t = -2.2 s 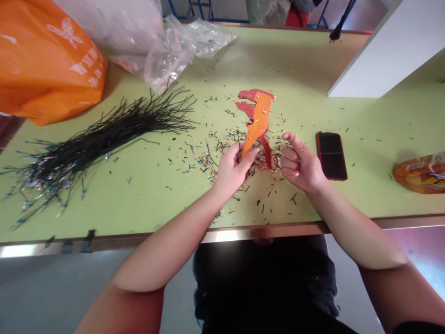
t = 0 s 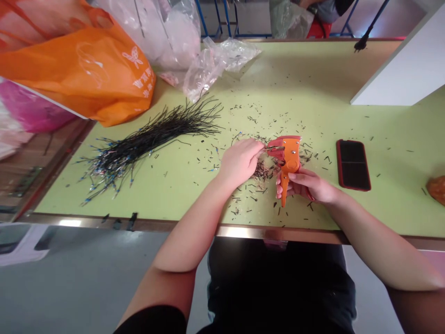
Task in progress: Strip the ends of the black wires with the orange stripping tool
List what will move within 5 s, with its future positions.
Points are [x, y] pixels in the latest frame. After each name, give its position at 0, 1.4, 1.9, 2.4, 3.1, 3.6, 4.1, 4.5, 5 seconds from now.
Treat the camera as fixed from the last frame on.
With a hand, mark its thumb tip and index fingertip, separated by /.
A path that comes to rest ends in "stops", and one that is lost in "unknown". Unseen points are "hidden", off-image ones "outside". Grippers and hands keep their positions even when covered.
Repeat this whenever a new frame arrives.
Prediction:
orange wire stripping tool: [290, 164] [367, 133] [303, 153] [294, 157] [293, 158] [299, 157] [300, 158] [301, 151] [291, 167]
short black wire piece: [268, 148] hidden [275, 153] [278, 158] [280, 157] [282, 159] [283, 160] [272, 148] [269, 152]
left hand: [257, 149]/[263, 153] [225, 117]/[232, 128] [267, 155]/[268, 159] [269, 158]/[269, 164] [273, 163]/[270, 173] [275, 165]/[273, 174] [275, 166]/[274, 174] [267, 153]/[269, 160] [264, 150]/[265, 159]
right hand: [288, 175]/[280, 183] [349, 142]/[332, 151] [306, 159]/[282, 169] [293, 165]/[274, 172] [292, 163]/[274, 160] [298, 163]/[281, 162] [294, 165]/[277, 182] [300, 154]/[287, 172] [299, 169]/[280, 190]

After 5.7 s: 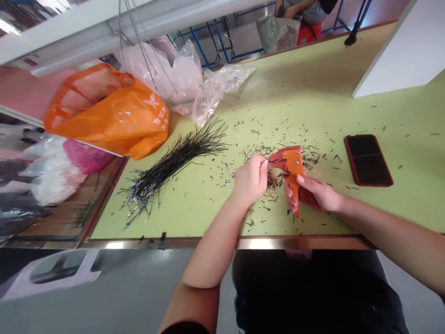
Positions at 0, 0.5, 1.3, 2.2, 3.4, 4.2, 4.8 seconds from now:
orange wire stripping tool: [295, 173] [294, 170] [305, 165] [301, 165] [295, 172] [359, 137] [297, 166]
short black wire piece: [271, 161] [269, 160] [281, 164] [288, 168] [271, 162] [278, 164] [284, 165]
left hand: [264, 162]/[265, 165] [262, 161]/[264, 165] [273, 167]/[275, 168] [280, 175]/[284, 176] [264, 162]/[262, 167] [236, 149]/[239, 155] [277, 171]/[279, 174]
right hand: [295, 176]/[291, 197] [290, 175]/[296, 196] [319, 166]/[291, 185] [306, 166]/[290, 190] [299, 170]/[295, 196] [363, 140]/[337, 164] [305, 170]/[285, 187]

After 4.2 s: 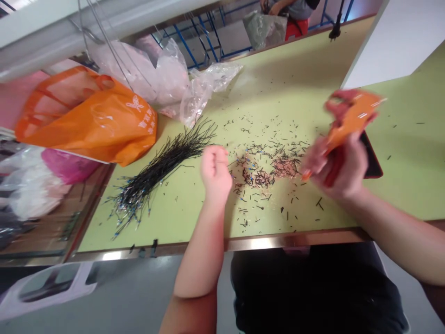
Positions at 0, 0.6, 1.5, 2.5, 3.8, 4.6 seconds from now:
orange wire stripping tool: [346, 129] [287, 162] [287, 161] [293, 153] [285, 170] [286, 168]
short black wire piece: [269, 161] [275, 162] [275, 164] [262, 159] stops
left hand: [223, 148]/[228, 155] [268, 169]/[270, 171] [268, 170]/[272, 176] [257, 162]/[262, 168] [257, 161]/[256, 163] [251, 160]/[255, 159]
right hand: [350, 132]/[326, 157] [294, 166]/[276, 184] [290, 167]/[275, 185] [300, 151]/[283, 175] [294, 164]/[284, 193] [281, 176]/[290, 195]

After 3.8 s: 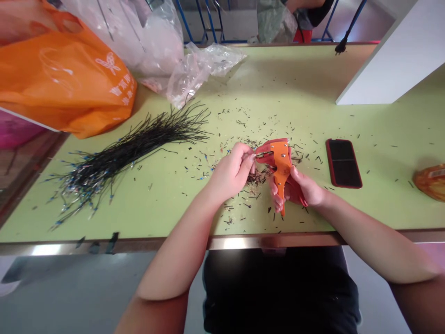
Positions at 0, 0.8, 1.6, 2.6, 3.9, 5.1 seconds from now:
orange wire stripping tool: [282, 171] [283, 169] [316, 146] [291, 159] [300, 157] [292, 161]
short black wire piece: [258, 155] [255, 154] [253, 139] [271, 161] hidden [277, 165]
left hand: [252, 157]/[250, 159] [245, 155]/[250, 156] [244, 151]/[247, 152] [263, 165]/[265, 169] [262, 166]/[264, 168] [267, 173]/[270, 176]
right hand: [292, 166]/[276, 193] [278, 176]/[282, 196] [317, 149]/[295, 164] [294, 168]/[272, 176] [278, 180]/[269, 165] [284, 168]/[277, 182]

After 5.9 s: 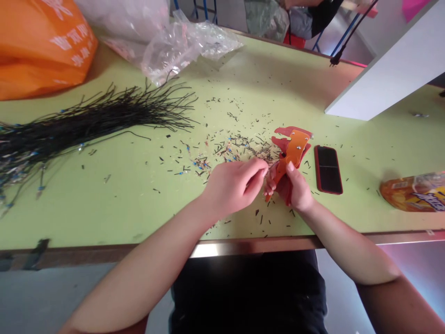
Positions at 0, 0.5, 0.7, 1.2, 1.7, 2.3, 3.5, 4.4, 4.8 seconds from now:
orange wire stripping tool: [291, 159] [281, 171] [281, 171] [280, 171] [277, 171] [274, 168] [281, 163] stops
short black wire piece: [270, 167] [260, 152] [257, 152] [258, 153] [252, 152] [249, 148] [258, 153] [267, 163] [268, 165]
left hand: [259, 171]/[262, 174] [248, 153]/[250, 157] [245, 153]/[249, 158] [244, 151]/[250, 155] [239, 152]/[245, 155] [237, 150]/[242, 152] [248, 157]/[252, 158] [258, 168]/[259, 172] [259, 169]/[262, 173]
right hand: [290, 161]/[276, 181] [290, 177]/[269, 196] [290, 175]/[269, 195] [285, 173]/[269, 193] [269, 176]/[270, 196] [265, 172]/[271, 193] [276, 171]/[259, 175] [276, 169]/[262, 185] [278, 165]/[267, 186]

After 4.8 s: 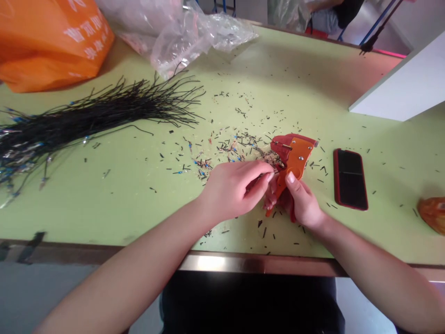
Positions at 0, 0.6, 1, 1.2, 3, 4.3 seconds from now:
orange wire stripping tool: [294, 167] [296, 168] [299, 166] [295, 168] [364, 146] [314, 178]
short black wire piece: [277, 171] [276, 169] [268, 157] [268, 155] hidden [285, 181]
left hand: [265, 175]/[269, 180] [265, 174]/[269, 178] [259, 162]/[261, 167] [256, 159]/[259, 163] unknown
right hand: [289, 172]/[275, 195] [287, 173]/[280, 198] [301, 169]/[278, 191] [301, 174]/[274, 193] [359, 144]/[340, 156] [321, 174]/[300, 200]

